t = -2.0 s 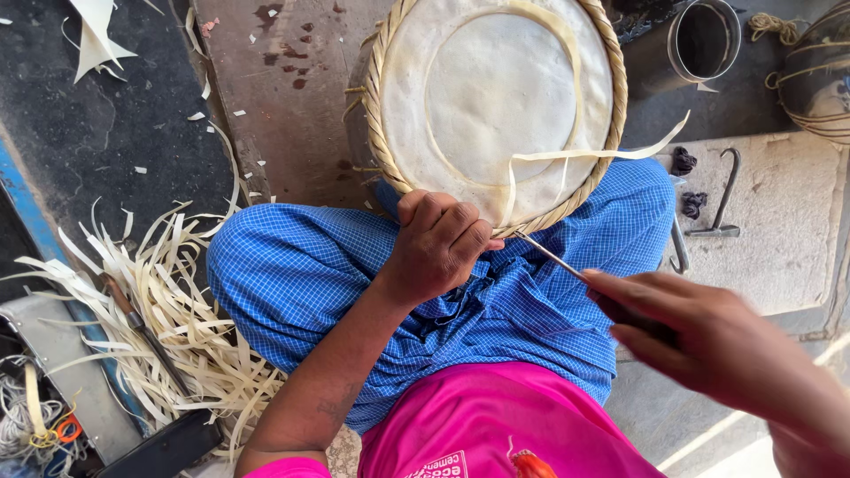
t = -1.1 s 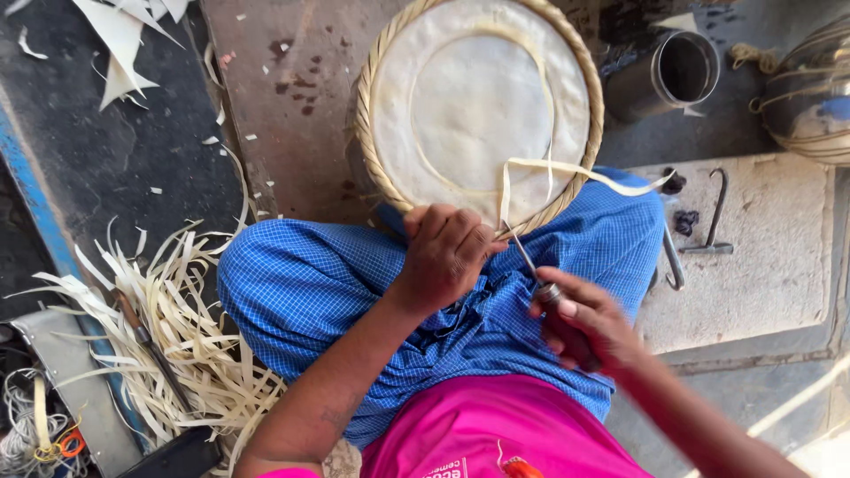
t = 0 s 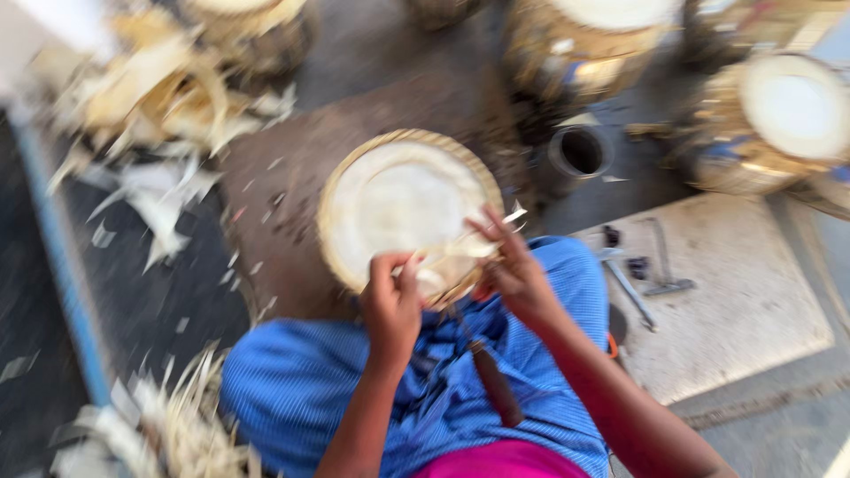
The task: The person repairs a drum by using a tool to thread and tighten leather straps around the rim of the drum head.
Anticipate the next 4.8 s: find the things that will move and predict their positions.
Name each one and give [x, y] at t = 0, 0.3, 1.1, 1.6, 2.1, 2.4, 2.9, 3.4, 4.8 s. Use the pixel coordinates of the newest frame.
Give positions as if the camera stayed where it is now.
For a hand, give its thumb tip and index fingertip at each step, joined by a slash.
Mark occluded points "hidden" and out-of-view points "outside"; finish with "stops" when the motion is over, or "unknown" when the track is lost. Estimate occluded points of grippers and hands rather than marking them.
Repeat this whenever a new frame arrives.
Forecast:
awl with dark wooden handle: [481, 358] [481, 358] [481, 358] [482, 359] [474, 358] [474, 356] [469, 359] [472, 361] [505, 403]
cream rawhide strap: [449, 255] [500, 282] [451, 302] [447, 283] [410, 263] [428, 252] [431, 250] [440, 253] [496, 327]
left hand: [411, 264]/[407, 262] [424, 275]/[420, 263] [464, 336]/[460, 330] [465, 318]/[455, 326] [433, 290]/[420, 297] [436, 289]/[425, 292] [442, 289]/[430, 292] [450, 294]/[441, 295] [436, 315]/[429, 297]
right hand: [483, 260]/[489, 209] [509, 310]/[507, 270] [492, 334]/[486, 329] [492, 325]/[490, 337] [473, 358]/[454, 341] [473, 353]/[450, 344] [470, 354]/[449, 347] [470, 355]/[450, 352] [624, 341]/[588, 356]

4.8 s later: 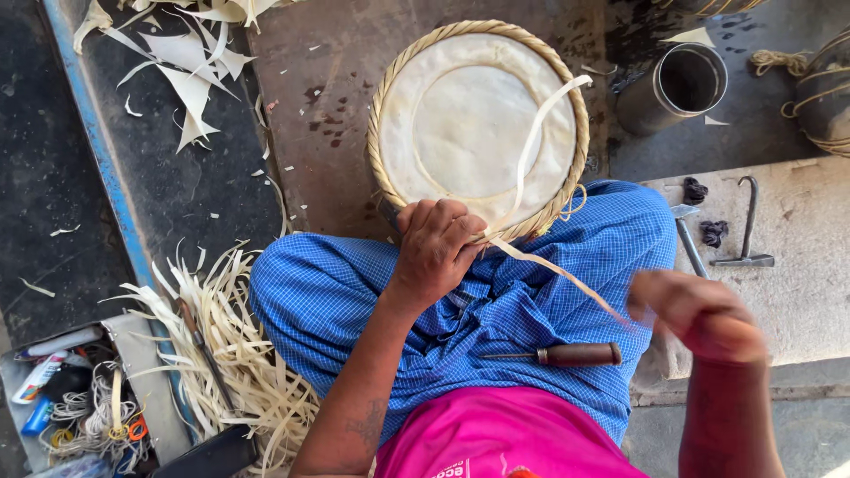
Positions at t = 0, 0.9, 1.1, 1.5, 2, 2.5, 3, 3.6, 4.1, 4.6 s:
metal drum with hide head and braided rim: [477, 135] [480, 141] [479, 136] [475, 136] [452, 125] [438, 113] stops
awl with dark wooden handle: [558, 355] [558, 355] [551, 356] [621, 336] [526, 152] [470, 129] [411, 138] [527, 247] [535, 275] [544, 287]
cream rawhide strap: [558, 272] [520, 266] [524, 260] stops
right hand: [722, 319]/[663, 324] [534, 273]/[537, 263] [569, 364]/[567, 335] [640, 359]/[635, 312] [658, 136]/[649, 92] [618, 148]/[597, 107] [523, 217]/[513, 180] [608, 310]/[597, 261] [582, 321]/[584, 276] [581, 324]/[586, 286]

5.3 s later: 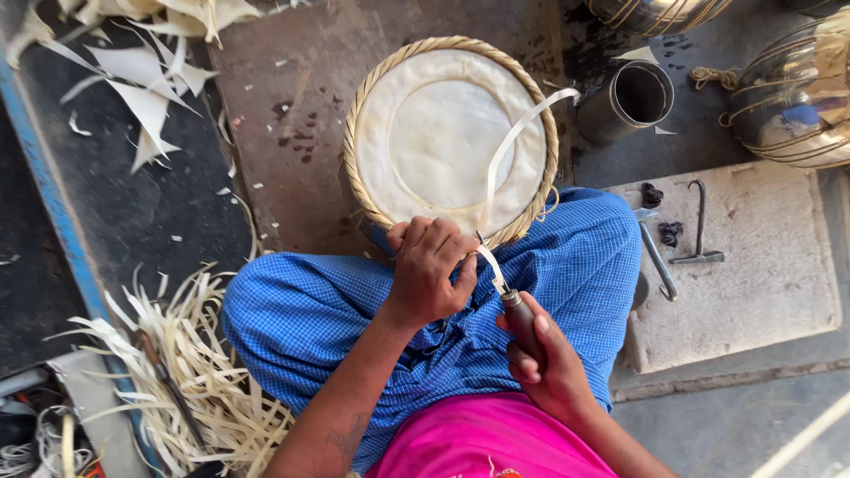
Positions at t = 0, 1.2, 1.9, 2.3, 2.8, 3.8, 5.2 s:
metal drum with hide head and braided rim: [450, 146] [489, 137] [489, 137] [489, 137] [489, 137] [468, 146] [466, 124]
awl with dark wooden handle: [514, 305] [543, 308] [543, 308] [543, 308] [523, 301] [515, 309] [527, 339]
cream rawhide strap: [505, 146] [534, 256] [523, 208] [510, 204] [490, 196] [498, 188] [559, 288]
left hand: [476, 260]/[474, 248] [492, 216]/[475, 202] [562, 282]/[546, 268] [541, 269]/[529, 270] [486, 239]/[474, 241] [480, 238]/[474, 231] [468, 248]/[466, 240]
right hand: [543, 319]/[519, 294] [568, 319]/[551, 316] [555, 287]/[546, 267] [547, 276]/[545, 241] [518, 310]/[519, 273] [494, 303]/[484, 281] [640, 277]/[609, 292]

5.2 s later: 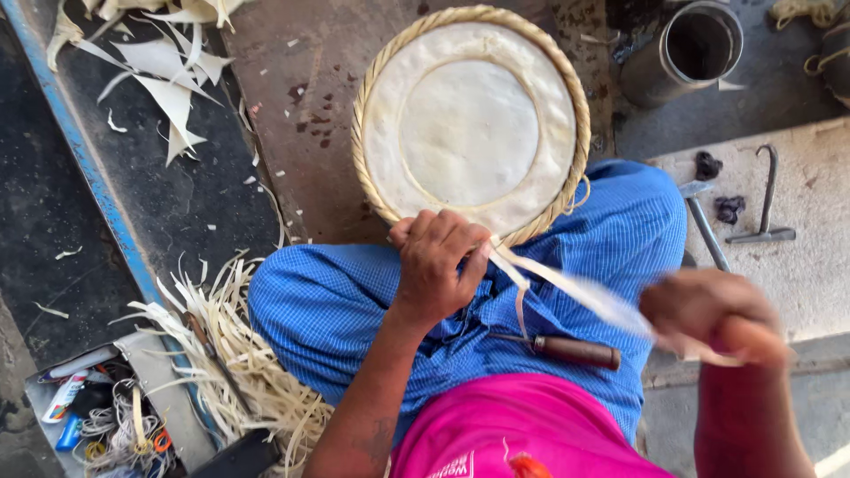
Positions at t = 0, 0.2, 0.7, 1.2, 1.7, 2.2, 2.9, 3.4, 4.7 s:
metal drum with hide head and braided rim: [470, 129] [480, 135] [476, 136] [477, 137] [463, 132] [474, 181] [449, 126] [454, 130] [409, 127]
awl with dark wooden handle: [555, 348] [555, 348] [555, 348] [555, 348] [554, 346] [584, 338] [571, 130] [633, 147] [524, 179]
cream rawhide strap: [591, 295] [545, 252] [506, 248] [530, 249] [425, 199] [491, 81] stops
left hand: [489, 249]/[487, 239] [485, 263]/[494, 240] [496, 259]/[492, 247] [497, 261]/[498, 255] [495, 244]/[482, 243] [443, 202]/[434, 188] [486, 247]/[476, 234] [481, 135]/[469, 128] [454, 122]/[415, 85]
right hand: [690, 284]/[652, 297] [575, 253]/[559, 242] [507, 276]/[518, 277] [535, 268]/[536, 277] [575, 360]/[568, 328] [614, 357]/[592, 328] [564, 135]/[556, 132] [615, 155]/[612, 145] [536, 209]/[541, 159]

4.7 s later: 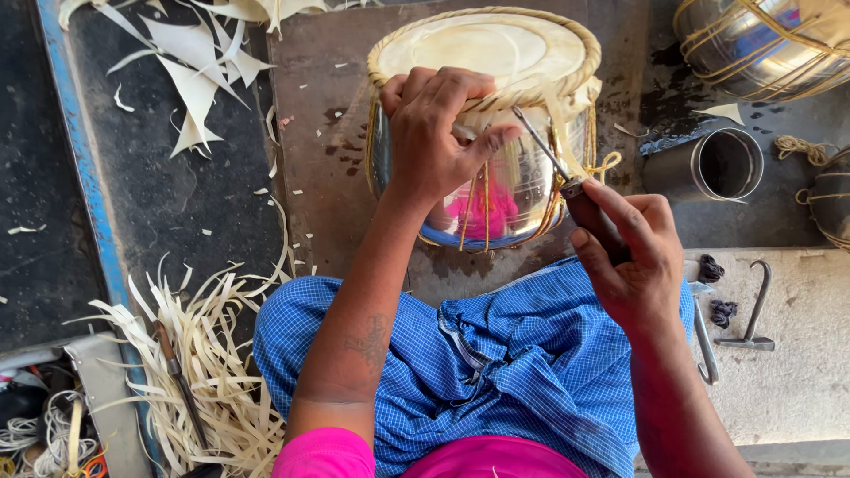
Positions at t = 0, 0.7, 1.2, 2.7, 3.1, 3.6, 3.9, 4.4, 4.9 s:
metal drum with hide head and braided rim: [482, 126] [472, 132] [479, 123] [522, 150] [522, 150] [522, 150] [522, 150] [517, 145] [515, 142]
awl with dark wooden handle: [579, 199] [571, 173] [530, 183] [549, 277] [549, 277] [549, 277] [549, 277] [539, 274] [535, 272]
cream rawhide strap: [584, 133] [584, 133] [584, 133] [513, 213] [533, 241] [502, 234] [501, 240] [481, 205] [481, 205]
left hand: [522, 133]/[488, 91] [538, 142]/[482, 99] [551, 135]/[509, 103] [540, 277]/[520, 280] [565, 324]/[561, 300] [558, 295]/[547, 292] [560, 296]/[552, 288] [517, 249]/[509, 234] [516, 252]/[508, 236]
right hand: [575, 233]/[594, 185] [573, 201]/[577, 154] [515, 224]/[533, 171] [573, 288]/[577, 281] [569, 324]/[558, 307] [559, 294]/[578, 269] [560, 293]/[582, 269] [545, 270]/[545, 231] [540, 268]/[542, 235]

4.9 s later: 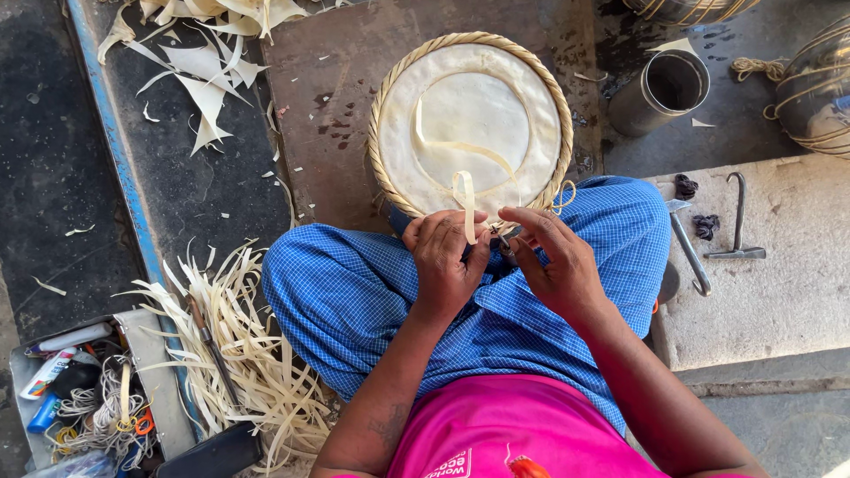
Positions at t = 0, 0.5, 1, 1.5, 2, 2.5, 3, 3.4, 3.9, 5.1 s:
metal drum with hide head and braided rim: [470, 135] [469, 135] [469, 134] [469, 133] [466, 130] [491, 119] [476, 102] [482, 109] [481, 117] [487, 117]
awl with dark wooden handle: [509, 247] [508, 247] [509, 245] [508, 243] [507, 242] [528, 207] [529, 363] [544, 349] stops
cream rawhide strap: [467, 202] [470, 199] [470, 201] [473, 199] [485, 193] [533, 68] [504, 37] [512, 186] [533, 228] [519, 219]
left hand: [489, 231]/[480, 218] [488, 228]/[479, 216] [490, 229]/[479, 213] [492, 229]/[481, 214] [499, 218]/[489, 203] [529, 129]/[515, 123] [487, 94]/[492, 87] [512, 200]/[517, 185] [510, 206]/[498, 204] [513, 212]/[511, 200]
right hand: [513, 243]/[507, 212] [510, 243]/[506, 212] [511, 242]/[507, 211] [507, 241]/[505, 210] [505, 257]/[521, 232] [527, 226]/[518, 179] [536, 379]/[518, 362] [513, 222]/[524, 216] [544, 281]/[552, 260] [512, 229]/[523, 220]

